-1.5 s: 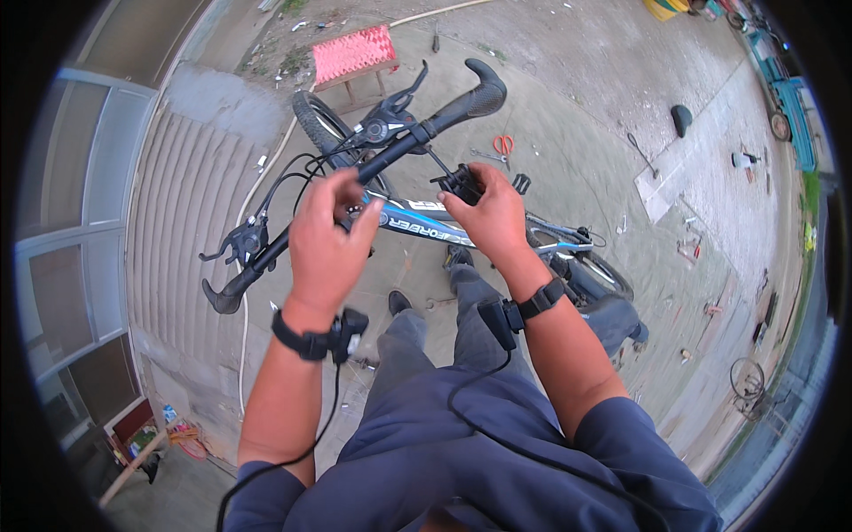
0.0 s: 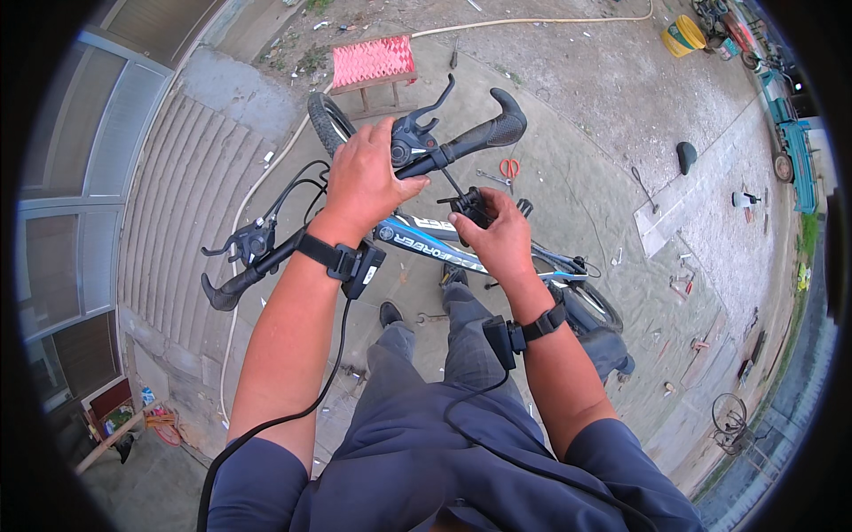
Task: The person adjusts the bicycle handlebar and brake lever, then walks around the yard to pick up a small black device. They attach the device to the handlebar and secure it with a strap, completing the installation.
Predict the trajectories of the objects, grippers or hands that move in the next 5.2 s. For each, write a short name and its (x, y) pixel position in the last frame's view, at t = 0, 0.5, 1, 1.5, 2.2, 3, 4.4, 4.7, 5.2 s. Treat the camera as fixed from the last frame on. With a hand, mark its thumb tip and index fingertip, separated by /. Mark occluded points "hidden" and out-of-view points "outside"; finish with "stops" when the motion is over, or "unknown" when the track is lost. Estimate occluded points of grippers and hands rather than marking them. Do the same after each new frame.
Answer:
black folding hex key multi-tool: (471, 207) (470, 207) (461, 204) (456, 201) (459, 199) (442, 219) (450, 202) (444, 213) (441, 220)
right hand: (453, 218)/(482, 194) (452, 216)/(481, 192) (444, 215)/(470, 191) (439, 211)/(463, 188) (441, 209)/(468, 186) (461, 196)/(452, 196) (479, 200)/(451, 203) (457, 222)/(439, 215) (432, 249)/(419, 243)

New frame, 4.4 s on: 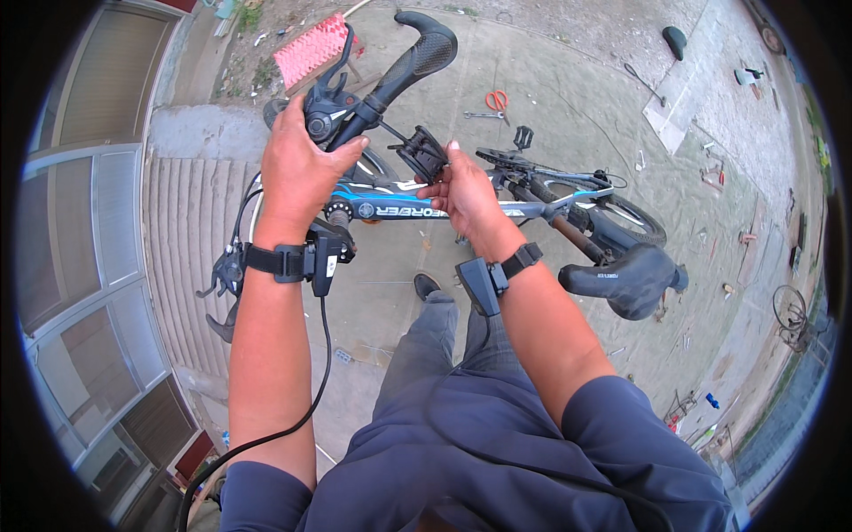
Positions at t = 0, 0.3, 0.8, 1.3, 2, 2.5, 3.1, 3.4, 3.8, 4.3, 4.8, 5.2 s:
black folding hex key multi-tool: (423, 154) (417, 169) (412, 177) (417, 177) (438, 143) (414, 159) (400, 181) (403, 177) (408, 174) (428, 153) (442, 130) (436, 133)
right hand: (453, 141)/(427, 155) (432, 173)/(415, 172) (409, 212)/(400, 210) (441, 189)/(436, 163) (476, 131)/(447, 155) (433, 148)/(413, 169) (385, 223)/(384, 209) (381, 221)/(390, 223) (387, 225)/(417, 203) (432, 166)/(437, 142) (474, 107)/(431, 134) (448, 137)/(465, 110)

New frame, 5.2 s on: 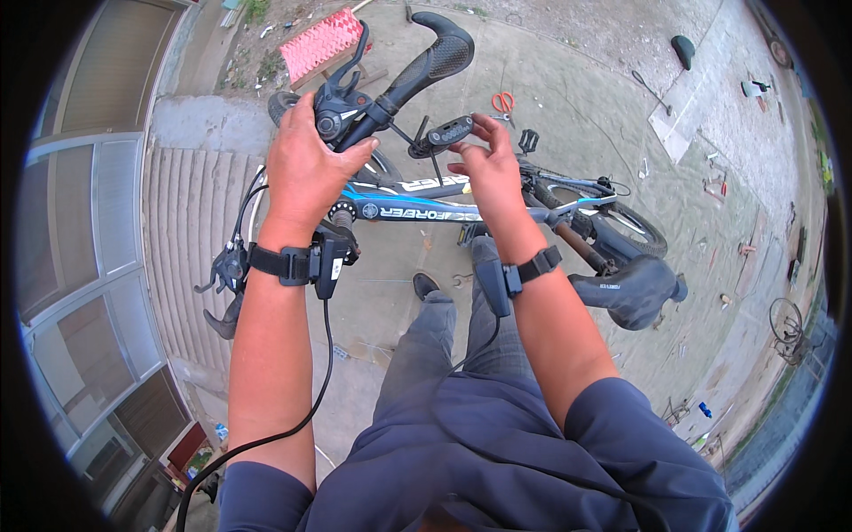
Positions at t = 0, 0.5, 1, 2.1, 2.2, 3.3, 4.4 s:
black folding hex key multi-tool: (445, 136) (430, 146) (409, 180) (412, 176) (414, 175) (432, 143) (406, 183)
blue and black mountain bike: (415, 211) (414, 211) (405, 211) (412, 211) (415, 211) (412, 210) (395, 214)
right hand: (457, 140)/(474, 113) (415, 169)/(448, 127) (434, 153)/(401, 180) (398, 212)/(434, 144) (396, 208)/(434, 141) (415, 175)/(447, 124) (428, 147)/(396, 175)

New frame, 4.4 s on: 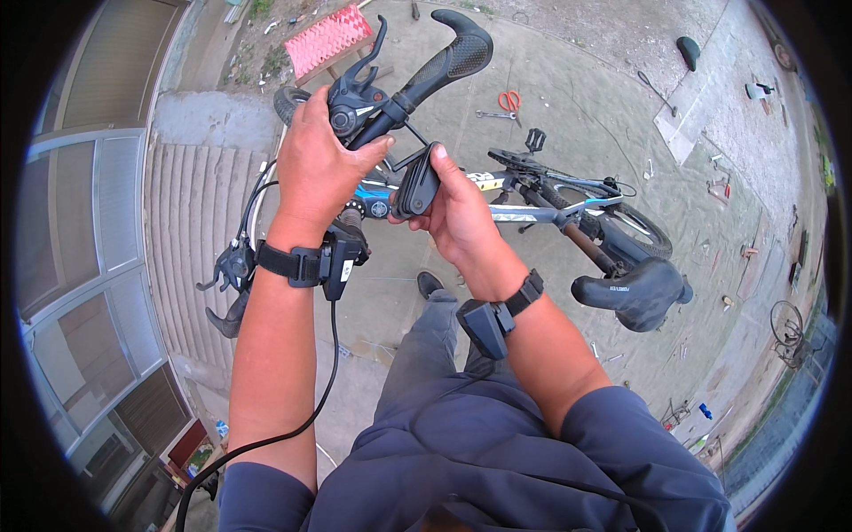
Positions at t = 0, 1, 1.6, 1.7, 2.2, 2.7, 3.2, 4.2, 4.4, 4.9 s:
black folding hex key multi-tool: (418, 182) (408, 173) (396, 179) (396, 179) (407, 178) (410, 176) (447, 201) (400, 351) (381, 346) (329, 369)
blue and black mountain bike: (406, 213) (415, 203) (388, 207) (383, 208) (385, 210) (386, 208) (416, 204) (437, 220) (451, 211) (451, 211)
right hand: (441, 146)/(407, 173) (400, 210)/(438, 137) (394, 185)/(404, 134) (390, 183)/(404, 135) (388, 194)/(408, 140) (394, 192)/(410, 140) (438, 216)/(441, 173) (405, 372)/(370, 337) (387, 375)/(350, 330) (338, 406)/(292, 359)

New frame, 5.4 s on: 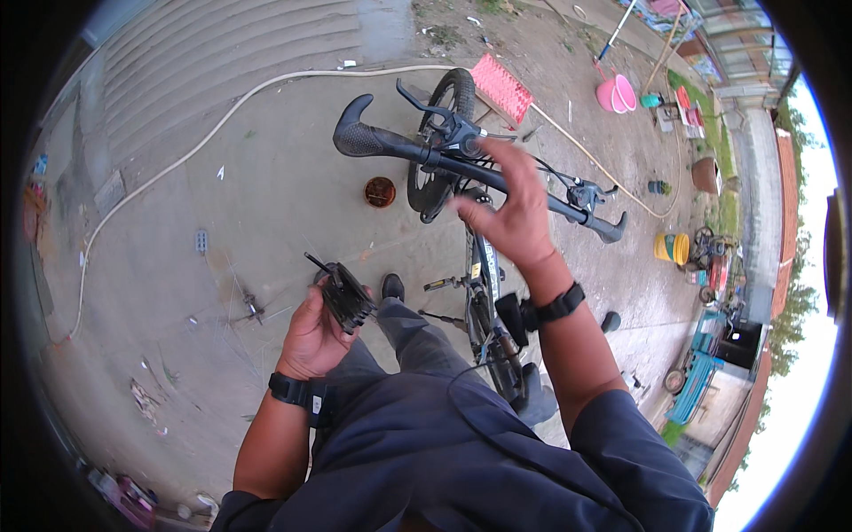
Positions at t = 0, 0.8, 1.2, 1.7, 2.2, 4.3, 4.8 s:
black folding hex key multi-tool: (346, 297) (389, 290) (409, 263) (416, 258) (419, 242) (437, 204) (429, 207)
left hand: (304, 284)/(341, 271) (357, 270)/(383, 271) (376, 240)/(400, 244) (383, 239)/(406, 236) (383, 225)/(410, 224) (401, 193)/(433, 195) (448, 213)/(408, 188)
right hand: (443, 212)/(472, 142) (448, 162)/(470, 104) (441, 165)/(460, 106) (434, 170)/(455, 109) (435, 175)/(453, 111) (441, 170)/(462, 107) (441, 169)/(460, 107)

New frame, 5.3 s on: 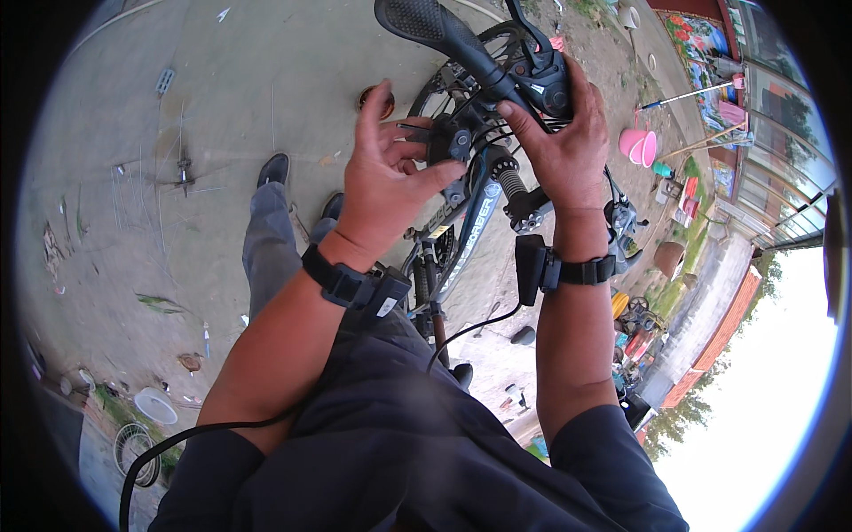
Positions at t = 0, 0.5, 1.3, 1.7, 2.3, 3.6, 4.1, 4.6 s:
black folding hex key multi-tool: (450, 146) (463, 183) (433, 160) (437, 159) (442, 160) (453, 146) (435, 141) (432, 141)
left hand: (459, 167)/(408, 94) (457, 164)/(472, 157) (412, 122)/(468, 144) (416, 120)/(473, 144) (419, 121)/(478, 147) (464, 162)/(436, 120) (465, 156)/(435, 133) (456, 153)/(430, 125)

